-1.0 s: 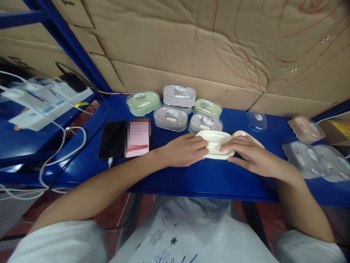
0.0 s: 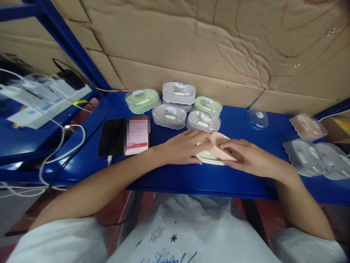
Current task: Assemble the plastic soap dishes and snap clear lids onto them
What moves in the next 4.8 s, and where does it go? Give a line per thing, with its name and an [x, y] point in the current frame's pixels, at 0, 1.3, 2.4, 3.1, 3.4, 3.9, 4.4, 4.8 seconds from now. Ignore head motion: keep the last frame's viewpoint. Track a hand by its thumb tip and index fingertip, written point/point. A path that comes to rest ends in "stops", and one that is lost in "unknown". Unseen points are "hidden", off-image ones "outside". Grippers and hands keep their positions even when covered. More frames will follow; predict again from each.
peach soap dish tray: [223, 147] [213, 149] [214, 151] [215, 149] [216, 148] [216, 149] [216, 149] [244, 145]
clear plastic lid: [258, 118] [241, 122] [214, 148] [215, 146] [216, 145] [216, 146] [216, 147] [244, 143]
left hand: [200, 162]/[210, 148] [199, 155]/[211, 143] [203, 156]/[211, 145] [201, 155]/[211, 144] [204, 156]/[213, 142] [202, 157]/[216, 144] [201, 158]/[211, 147] [202, 153]/[213, 145]
right hand: [225, 163]/[217, 151] [254, 131]/[250, 120] [223, 166]/[216, 141] [220, 164]/[215, 145] [219, 165]/[212, 145] [219, 166]/[216, 141] [217, 165]/[215, 145] [251, 155]/[246, 140]

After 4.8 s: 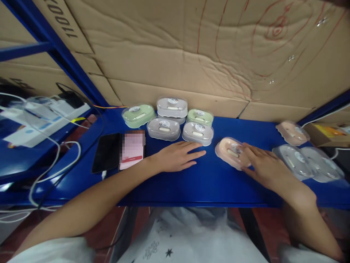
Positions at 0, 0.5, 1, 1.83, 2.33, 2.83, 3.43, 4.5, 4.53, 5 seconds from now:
peach soap dish tray: [232, 153] [229, 126] [229, 126] [229, 126] [229, 126] [232, 124] [235, 121] stops
clear plastic lid: [232, 150] [229, 125] [229, 125] [229, 125] [229, 120] hidden hidden hidden hidden hidden
gray soap dish tray: [198, 133] [199, 133] [195, 141] [202, 147] [195, 135] [197, 137] [197, 138] [201, 139] stops
cream soap dish base: hidden hidden [199, 152] [204, 160] stops
clear plastic lid: [199, 129] [199, 129] [196, 137] [184, 135] stops
gray soap dish tray: [294, 161] [287, 160] [255, 144] [252, 148] [261, 149] stops
cream soap dish base: hidden hidden [253, 153] [236, 149] stops
clear plastic lid: [295, 158] [288, 157] [256, 140] [260, 126] stops
left hand: [195, 162]/[206, 154] [189, 149]/[198, 137] [191, 145]/[197, 138] [197, 155]/[201, 149] [192, 149]/[196, 147] [197, 167]/[198, 154] stops
right hand: [243, 161]/[237, 147] [274, 138]/[286, 131] [253, 140]/[245, 130] [245, 136]/[241, 135] [235, 117]/[231, 116] unknown

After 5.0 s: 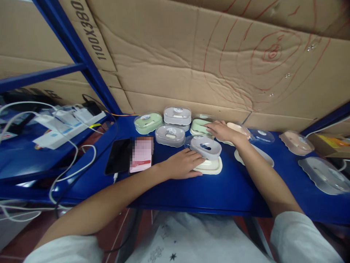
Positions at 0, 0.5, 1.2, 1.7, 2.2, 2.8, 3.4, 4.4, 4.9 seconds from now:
gray soap dish tray: [263, 156] [263, 156] [244, 144] [242, 156] stops
cream soap dish base: [240, 158] [240, 158] [232, 149] [231, 159] stops
peach soap dish tray: [296, 143] [296, 143] [296, 143] [286, 139] [269, 137] [238, 135] [235, 135] [240, 133] [240, 133]
clear plastic lid: [298, 141] [298, 141] [298, 141] [288, 137] [270, 134] [240, 130] hidden [258, 136] [258, 139]
left hand: [202, 175]/[204, 161] [198, 164]/[198, 164] [199, 167]/[199, 164] stops
right hand: [208, 130]/[202, 128] [245, 133]/[248, 132] [255, 131]/[255, 121] [279, 141]/[293, 136] unknown

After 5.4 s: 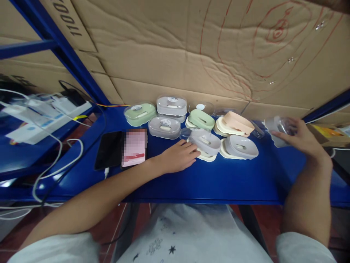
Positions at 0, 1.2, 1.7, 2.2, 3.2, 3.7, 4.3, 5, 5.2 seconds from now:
gray soap dish tray: hidden [197, 132] [214, 110] [225, 110] stops
cream soap dish base: hidden [195, 142] [198, 130] [207, 132] stops
gray soap dish tray: [165, 128] [165, 128] [165, 128] [171, 130] [187, 127] [186, 133] stops
clear plastic lid: [165, 124] [165, 124] [165, 124] [170, 127] [170, 129] [169, 130] [163, 134] stops
clear plastic lid: [171, 102] [171, 102] [171, 102] [171, 102] [171, 102] [171, 102] [179, 95] stops
left hand: [195, 160]/[197, 156] [198, 143]/[192, 121] [190, 137]/[190, 124] [171, 137]/[173, 122] [182, 132]/[183, 129] [176, 124]/[176, 125] [167, 122]/[169, 110] [164, 118]/[166, 112] [164, 117]/[168, 114]

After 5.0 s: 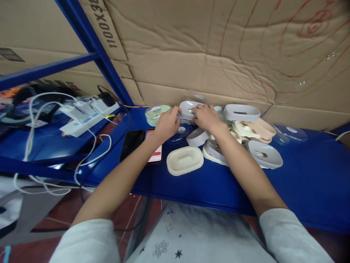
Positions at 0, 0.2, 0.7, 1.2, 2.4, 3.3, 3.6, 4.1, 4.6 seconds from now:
gray soap dish tray: [189, 110] [191, 108] [194, 104] [196, 101] [194, 107] stops
green soap dish tray: [157, 115] [157, 115] [157, 115] [157, 115] [162, 114] [209, 99] [223, 106] [221, 111] [220, 97]
clear plastic lid: [156, 111] [156, 111] [156, 111] [156, 111] [161, 111] [190, 94] [169, 101] [163, 118] [165, 119]
left hand: [179, 119]/[182, 112] [180, 118]/[183, 115] [186, 119]/[188, 115] [187, 118]/[187, 119] [168, 123]/[164, 105] [195, 99]/[191, 87] [175, 107]/[165, 95] [172, 122]/[168, 107] [169, 100]/[167, 96]
right hand: [192, 120]/[190, 112] [195, 116]/[194, 112] [194, 111]/[198, 111] [198, 109]/[200, 106] [202, 106]/[196, 102] [205, 97]/[208, 74] [220, 109]/[227, 96] [220, 110]/[223, 111] [226, 89]/[226, 98]

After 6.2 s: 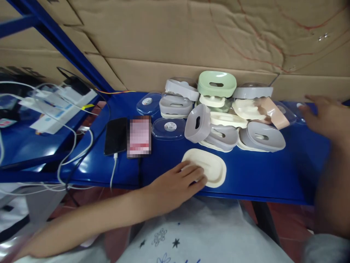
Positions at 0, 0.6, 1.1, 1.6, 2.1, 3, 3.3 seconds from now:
gray soap dish tray: [197, 123] [198, 120] [204, 132] [212, 161] [203, 154] [208, 158] [208, 158]
cream soap dish base: [205, 168] [207, 166] [211, 171] [209, 179] [206, 173] hidden hidden
left hand: [193, 182]/[205, 179] [194, 144]/[198, 134] [201, 188]/[202, 173] [195, 189]/[198, 194] [198, 177]/[206, 174] [199, 181]/[203, 172] [200, 176]/[202, 169]
right hand: [298, 102]/[307, 96] [215, 162]/[206, 158] [218, 153]/[209, 149] [229, 179]/[221, 178] [211, 180]/[207, 163] [233, 138]/[226, 127] [232, 137]/[226, 124]

